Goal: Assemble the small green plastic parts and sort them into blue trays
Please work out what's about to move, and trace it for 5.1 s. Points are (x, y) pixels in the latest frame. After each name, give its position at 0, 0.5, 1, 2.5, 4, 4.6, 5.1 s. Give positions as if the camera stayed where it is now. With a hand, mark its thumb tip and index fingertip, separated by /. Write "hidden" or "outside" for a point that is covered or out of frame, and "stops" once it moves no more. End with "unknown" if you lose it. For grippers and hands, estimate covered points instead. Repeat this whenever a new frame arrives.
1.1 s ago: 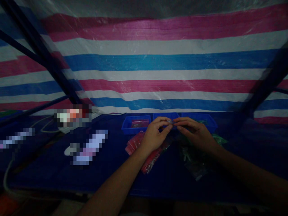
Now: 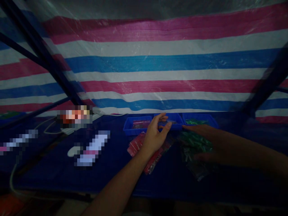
pile of green plastic packets: (196, 144) (195, 144) (185, 144) (179, 146) (183, 149) stops
left hand: (171, 123)/(167, 115) (172, 125)/(169, 116) (167, 121)/(169, 116) (169, 122)/(171, 118) (180, 134)/(181, 125) (176, 131)/(177, 126) (181, 133)/(180, 126)
right hand: (197, 158)/(185, 128) (189, 164)/(179, 147) (168, 156)/(163, 149) (176, 142)/(169, 134) (181, 129)/(185, 125) (181, 132)/(180, 126) (184, 127)/(186, 124)

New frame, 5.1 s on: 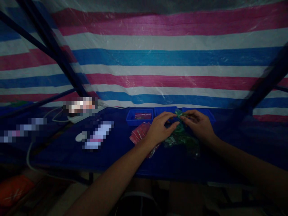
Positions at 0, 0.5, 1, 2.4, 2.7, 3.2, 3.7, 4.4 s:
small green plastic packet: (179, 115) (177, 120) (180, 117) (178, 120) (174, 119) (175, 113) hidden hidden
small green plastic packet: hidden hidden hidden hidden hidden hidden (176, 128) (181, 121)
left hand: (179, 124)/(179, 117) (174, 123)/(176, 120) (177, 124)/(179, 119) (173, 123)/(177, 122) (179, 126)/(177, 120) (174, 120)/(174, 113) (180, 133)/(181, 130) (180, 126)/(178, 119)
right hand: (182, 119)/(184, 117) (180, 123)/(181, 113) (182, 121)/(186, 117) (185, 122)/(181, 121) (183, 123)/(178, 124) (186, 118)/(179, 114) (186, 117)/(184, 116) (180, 125)/(180, 120)

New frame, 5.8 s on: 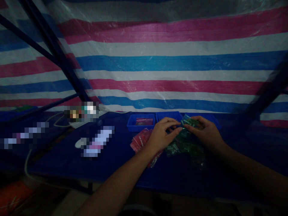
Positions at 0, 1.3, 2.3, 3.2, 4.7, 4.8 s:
small green plastic packet: (188, 122) (181, 124) (180, 123) (194, 120) hidden hidden
right hand: (185, 126)/(188, 122) (184, 128)/(183, 125) (186, 126)/(184, 124) (194, 118)/(194, 117) (183, 131)/(182, 129) (183, 128)/(183, 127)

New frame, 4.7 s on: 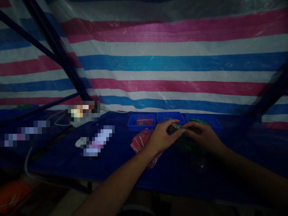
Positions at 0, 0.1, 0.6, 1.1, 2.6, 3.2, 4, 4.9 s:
left hand: (184, 130)/(183, 123) (184, 131)/(183, 125) (183, 129)/(180, 132) (186, 133)/(186, 125) (181, 130)/(182, 130) (181, 129)/(181, 129) (177, 126)/(179, 124) (178, 127)/(181, 127)
right hand: (184, 131)/(183, 130) (184, 129)/(183, 128) (185, 132)/(184, 127) (188, 127)/(184, 126) (185, 130)/(185, 125) (185, 131)/(185, 126) (186, 129)/(182, 127) (186, 128)/(182, 129)

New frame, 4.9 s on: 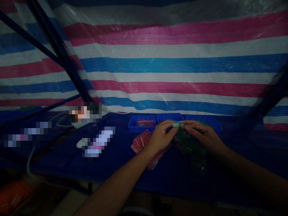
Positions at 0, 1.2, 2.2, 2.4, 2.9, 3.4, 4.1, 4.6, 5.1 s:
small green plastic packet: (179, 125) (187, 116) hidden hidden hidden hidden hidden hidden hidden
small green plastic packet: hidden hidden (181, 131) (180, 131) (184, 127) (184, 125) (186, 123) (181, 125) (185, 124)
left hand: (178, 128)/(182, 128) (184, 132)/(181, 126) (178, 131)/(182, 130) (178, 132)/(181, 129) (182, 134)/(182, 126) (180, 131)/(178, 124) (182, 132)/(184, 125) (177, 128)/(179, 124) (185, 133)/(184, 124)
right hand: (187, 130)/(183, 130) (194, 123)/(189, 118) (186, 134)/(182, 127) (184, 135)/(181, 128) (187, 128)/(187, 124) (185, 132)/(186, 127) (187, 128)/(189, 123) (187, 128)/(188, 121) (188, 127)/(188, 125)

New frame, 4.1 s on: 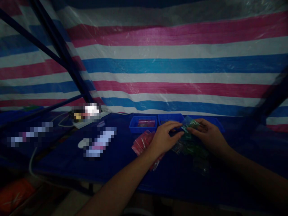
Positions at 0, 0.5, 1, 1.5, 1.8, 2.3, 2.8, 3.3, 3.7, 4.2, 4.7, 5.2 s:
small green plastic packet: (188, 124) (182, 126) (186, 125) (184, 126) (188, 123) (183, 126) (184, 125) (182, 124) (181, 124) (197, 111) (198, 122) (198, 122)
left hand: (184, 133)/(185, 126) (178, 129)/(181, 125) (186, 134)/(185, 125) (181, 131)/(181, 124) (186, 135)/(186, 126) (181, 131)/(181, 125) (179, 130)/(183, 131) (186, 131)/(184, 127) (180, 127)/(183, 130) (178, 125)/(177, 119) (175, 123)/(177, 120) (180, 127)/(180, 123)
right hand: (189, 129)/(191, 124) (188, 129)/(189, 122) (189, 128)/(190, 126) (186, 132)/(187, 125) (190, 128)/(191, 124) (187, 131)/(188, 124) (190, 130)/(188, 129) (191, 131)/(188, 133) (190, 131)/(186, 130) (201, 119)/(197, 112) (186, 144)/(179, 143) (186, 137)/(179, 139)

